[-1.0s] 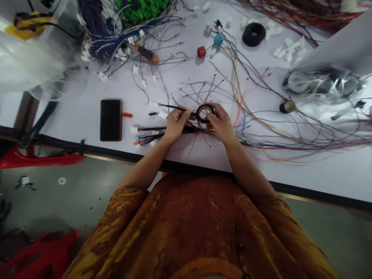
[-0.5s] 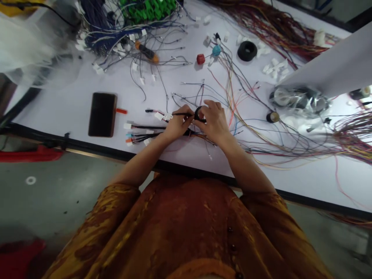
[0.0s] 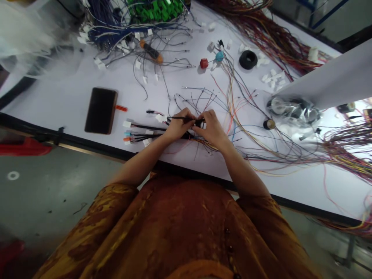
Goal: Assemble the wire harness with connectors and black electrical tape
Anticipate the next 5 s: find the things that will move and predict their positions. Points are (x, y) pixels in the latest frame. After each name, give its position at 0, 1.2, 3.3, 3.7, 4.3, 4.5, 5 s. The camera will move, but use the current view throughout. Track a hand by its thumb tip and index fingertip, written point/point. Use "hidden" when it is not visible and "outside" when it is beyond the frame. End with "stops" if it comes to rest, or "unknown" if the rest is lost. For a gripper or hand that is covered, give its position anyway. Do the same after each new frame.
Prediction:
black electrical tape roll: (200, 122) (199, 120) (244, 125) stops
multicolored wire harness with black branches: (191, 136) (192, 138) (212, 149) stops
white plastic connector housing: hidden hidden hidden (170, 156) (180, 152) (185, 153) (206, 134)
left hand: (193, 121)/(193, 120) (193, 123)/(189, 123) (191, 133)/(190, 131) (166, 160)/(168, 154) (179, 155)/(177, 150) (186, 153)/(181, 150) (210, 128)/(209, 123)

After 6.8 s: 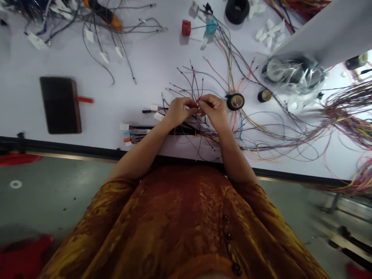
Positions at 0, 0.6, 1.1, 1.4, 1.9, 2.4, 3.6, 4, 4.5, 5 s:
white plastic connector housing: (180, 104) (175, 99) (169, 93) (162, 91) (162, 90) (164, 91) (176, 98) (165, 100) (170, 103) (170, 103)
left hand: (198, 110)/(196, 110) (189, 105)/(189, 107) (169, 81)/(176, 88) (158, 79)/(170, 86) (161, 85)/(168, 79) (162, 84)/(171, 82) (178, 95)/(181, 94) (159, 84)/(167, 91) (159, 80)/(170, 93) (166, 84)/(170, 92)
right hand: (199, 101)/(198, 103) (224, 101)/(221, 108) (189, 93)/(192, 100) (180, 96)/(182, 101) (176, 98)/(179, 103) (176, 101)/(179, 108) (181, 101)/(183, 110) (220, 124)/(217, 128) (214, 132)/(212, 133) (209, 138)/(208, 135)

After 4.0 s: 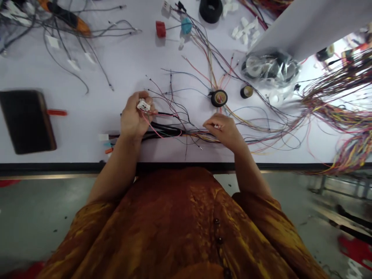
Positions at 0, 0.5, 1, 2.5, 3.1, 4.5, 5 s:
white plastic connector housing: (144, 105) (149, 107) (149, 107) (145, 100) (151, 110) stops
left hand: (136, 89)/(146, 95) (134, 85)/(150, 97) (142, 89)/(150, 95) (143, 88)/(149, 89) (176, 134)/(182, 126) (182, 138)/(179, 131) (177, 145)/(171, 147)
right hand: (204, 124)/(203, 128) (201, 133)/(200, 134) (197, 138)/(196, 136) (196, 135)/(193, 137) (188, 130)/(188, 132) (183, 111)/(183, 110) (220, 75)/(207, 88)

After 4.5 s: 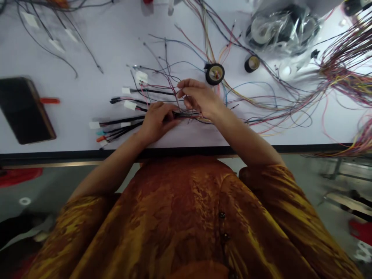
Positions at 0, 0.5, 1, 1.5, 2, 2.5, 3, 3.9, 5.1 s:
left hand: (181, 121)/(177, 113) (176, 130)/(170, 132) (186, 116)/(185, 116) (185, 119)/(180, 122) (184, 110)/(180, 112) (175, 100)/(180, 101) (176, 99)/(179, 101) (183, 111)/(180, 114) (185, 120)/(181, 118)
right hand: (179, 90)/(180, 88) (219, 39)/(205, 59) (211, 95)/(212, 90) (192, 114)/(191, 117) (186, 107)/(182, 109) (192, 115)/(191, 118) (188, 113)/(186, 115) (204, 118)/(203, 118) (192, 112)/(191, 116)

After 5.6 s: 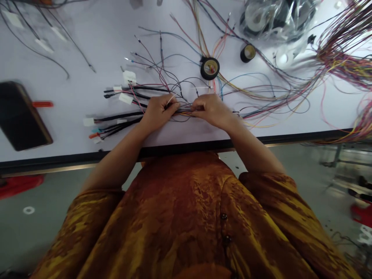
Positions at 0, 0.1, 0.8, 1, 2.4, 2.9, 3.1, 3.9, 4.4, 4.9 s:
multicolored wire harness with black branches: (182, 109) (183, 109) (182, 111) (182, 110) (177, 110) (177, 111) (176, 111) (176, 109) (167, 108) (163, 104)
white plastic connector housing: (130, 78) (130, 78) (130, 78) (130, 78) (130, 78) (130, 78) (130, 78) (130, 78) (130, 78) (121, 67)
left hand: (180, 105)/(175, 111) (180, 106)/(175, 111) (183, 108)/(179, 108) (183, 107)/(176, 111) (132, 68)/(144, 77) (157, 78)/(162, 90) (160, 80)/(161, 91) (153, 74)/(155, 82) (87, 39)/(92, 38) (129, 78)/(126, 62)
right hand: (191, 112)/(193, 113) (191, 112)/(192, 114) (184, 102)/(188, 108) (189, 101)/(192, 108) (219, 109)/(212, 104) (227, 116)/(221, 112) (212, 106)/(207, 105) (186, 51)/(184, 52) (120, 52)/(136, 62) outside/(145, 43)

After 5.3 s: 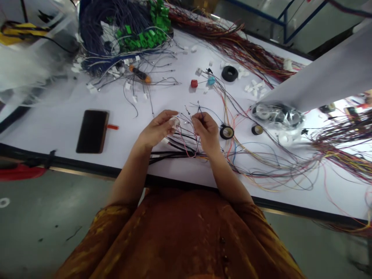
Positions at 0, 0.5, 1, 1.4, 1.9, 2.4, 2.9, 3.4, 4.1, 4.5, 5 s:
left hand: (175, 121)/(177, 118) (169, 117)/(171, 112) (171, 120)/(173, 115) (172, 120)/(175, 116) (173, 122)/(176, 117) (177, 126)/(179, 121) (173, 122)/(174, 119) (170, 121)/(174, 117) (173, 123)/(177, 119) (174, 124)/(177, 120) (178, 127)/(181, 123)
right hand: (192, 119)/(193, 122) (184, 124)/(187, 130) (183, 128)/(184, 132) (182, 129)/(184, 133) (183, 128)/(183, 135) (183, 129)/(185, 136) (187, 124)/(187, 129) (184, 128)/(186, 135) stops

